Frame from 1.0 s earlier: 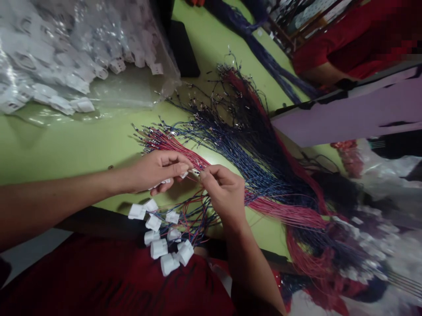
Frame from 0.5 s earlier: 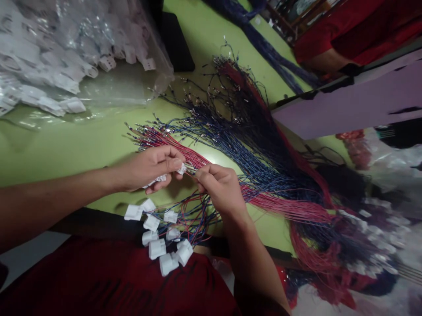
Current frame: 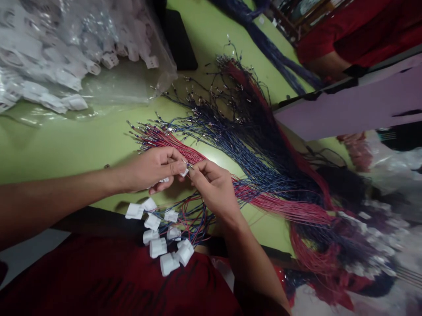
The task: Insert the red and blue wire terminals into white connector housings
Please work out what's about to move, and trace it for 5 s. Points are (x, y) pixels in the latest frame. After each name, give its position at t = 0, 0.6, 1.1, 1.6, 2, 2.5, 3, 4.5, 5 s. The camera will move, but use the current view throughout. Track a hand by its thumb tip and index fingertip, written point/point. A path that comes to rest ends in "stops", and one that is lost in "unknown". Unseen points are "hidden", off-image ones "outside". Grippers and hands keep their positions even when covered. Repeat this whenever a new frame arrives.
white connector housing: (184, 171) (181, 169) (182, 175) (183, 173) (188, 235) (214, 262) stops
white connector housing: hidden hidden hidden hidden hidden (177, 182) (179, 165) (180, 167) (184, 167)
red wire: (191, 180) (191, 178) (188, 181) (189, 178) (200, 225) hidden hidden hidden hidden
blue wire: (191, 168) (192, 172) (189, 176) (188, 172) (202, 221) hidden hidden hidden hidden
left hand: (186, 166)/(180, 167) (184, 159)/(179, 168) (186, 168)/(181, 170) (185, 165)/(179, 170) (185, 166)/(179, 170) (179, 191)/(183, 187) (185, 164)/(184, 164) (185, 169)/(189, 168) (188, 161)/(180, 137)
right hand: (190, 169)/(193, 177) (199, 180)/(197, 191) (193, 179)/(194, 190) (188, 175)/(189, 182) (189, 202)/(190, 210) (198, 181)/(196, 184) (202, 171)/(196, 170) (224, 153)/(222, 155) (282, 129)/(273, 126)

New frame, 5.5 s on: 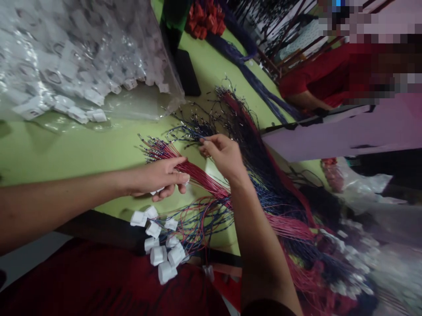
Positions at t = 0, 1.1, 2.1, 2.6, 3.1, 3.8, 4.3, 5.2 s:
blue wire: (201, 142) (199, 174) (194, 176) (195, 180) (196, 182) (191, 179) (193, 177) hidden
left hand: (191, 178)/(185, 156) (190, 172)/(189, 179) (188, 176)/(181, 183) (189, 180)/(187, 185) (188, 172)/(185, 176) (187, 173)/(183, 178) (189, 177)/(185, 179) (190, 180)/(187, 182)
right hand: (207, 141)/(206, 143) (201, 178)/(197, 179) (196, 179)/(194, 180) (197, 181)/(196, 186) (200, 185)/(198, 188) (193, 183)/(190, 186) (197, 177)/(195, 178) (191, 181)/(190, 189)

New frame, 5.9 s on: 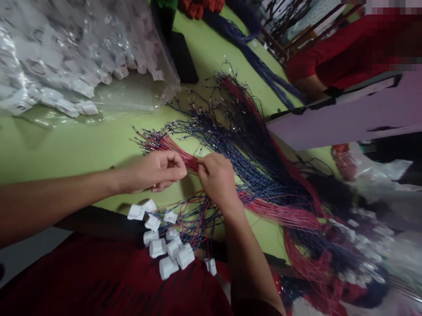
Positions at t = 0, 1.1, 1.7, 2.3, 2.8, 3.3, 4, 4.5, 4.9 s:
white connector housing: hidden (181, 166) (183, 167) (184, 175) (184, 175) (182, 172) (181, 172) (182, 175) (183, 168)
red wire: (196, 162) (199, 171) (193, 171) (196, 182) (193, 182) (189, 181) (189, 183) (192, 184) (191, 176)
blue wire: hidden hidden hidden hidden (220, 152) (198, 159) (191, 170) stops
left hand: (187, 173)/(180, 172) (187, 166)/(185, 163) (188, 167)/(185, 163) (191, 173)/(187, 172) (190, 170)/(192, 161) (188, 167)/(187, 169) (188, 163)/(188, 170) (190, 170)/(193, 166) (185, 163)/(185, 162)
right hand: (206, 165)/(200, 170) (205, 171)/(203, 171) (198, 173)/(192, 175) (209, 160)/(204, 164) (223, 153)/(220, 150) (197, 161)/(198, 162) (192, 175)/(194, 180) (196, 172)/(198, 175) (194, 172)/(194, 177)

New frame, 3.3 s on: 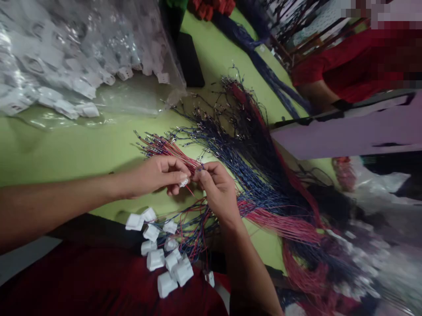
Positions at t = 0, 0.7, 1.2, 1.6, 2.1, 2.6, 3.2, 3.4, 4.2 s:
blue wire: (201, 168) (193, 179) (199, 179) (196, 180) (192, 179) (192, 177) (195, 182) stops
right hand: (200, 170)/(201, 171) (194, 184)/(196, 189) (199, 182)/(200, 185) (197, 182)/(196, 186) (191, 180)/(190, 185) (195, 180)/(195, 184) (199, 188)/(196, 195) (198, 190)/(195, 198) (197, 182)/(190, 187)

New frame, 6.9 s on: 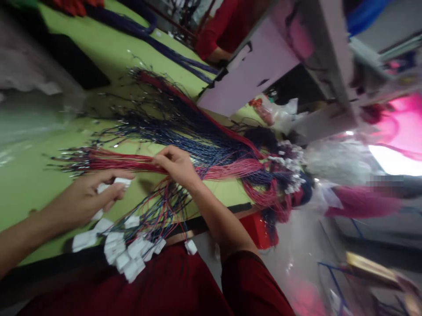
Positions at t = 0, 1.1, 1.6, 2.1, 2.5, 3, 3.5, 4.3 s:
white connector housing: (123, 183) (119, 168) (121, 168) (127, 177) (125, 174) stops
handful of white connector housings: (102, 190) (92, 195) (94, 195) (99, 201) (98, 200) stops
red wire: (152, 159) (138, 167) (133, 169) (132, 175) (142, 175) stops
blue wire: hidden hidden hidden hidden hidden hidden (178, 138) (173, 131)
left hand: (125, 184)/(130, 176) (121, 162)/(123, 169) (123, 162)/(123, 170) (128, 170)/(127, 181) (126, 168)/(124, 177) (126, 169)/(125, 177) (125, 168)/(128, 173) (126, 166)/(127, 171)
right hand: (153, 156)/(157, 161) (146, 169)/(141, 171) (141, 171)/(137, 175) (137, 175)/(131, 183) (161, 146)/(157, 150) (187, 145)/(183, 145) (183, 140)/(180, 140) (173, 131)/(175, 132)

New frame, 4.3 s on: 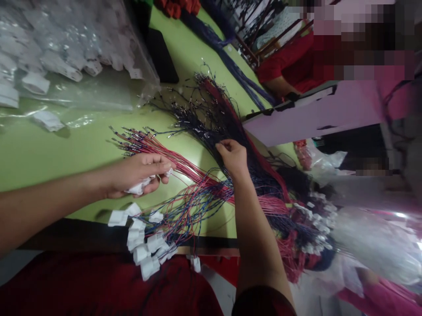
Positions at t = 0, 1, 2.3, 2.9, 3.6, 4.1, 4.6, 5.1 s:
red wire: (183, 182) (184, 181) (179, 181) (176, 186) (178, 180) (178, 180) (176, 183) (172, 183)
blue wire: (216, 144) hidden (182, 165) (178, 171) (180, 173) (180, 172) (177, 175) (173, 172)

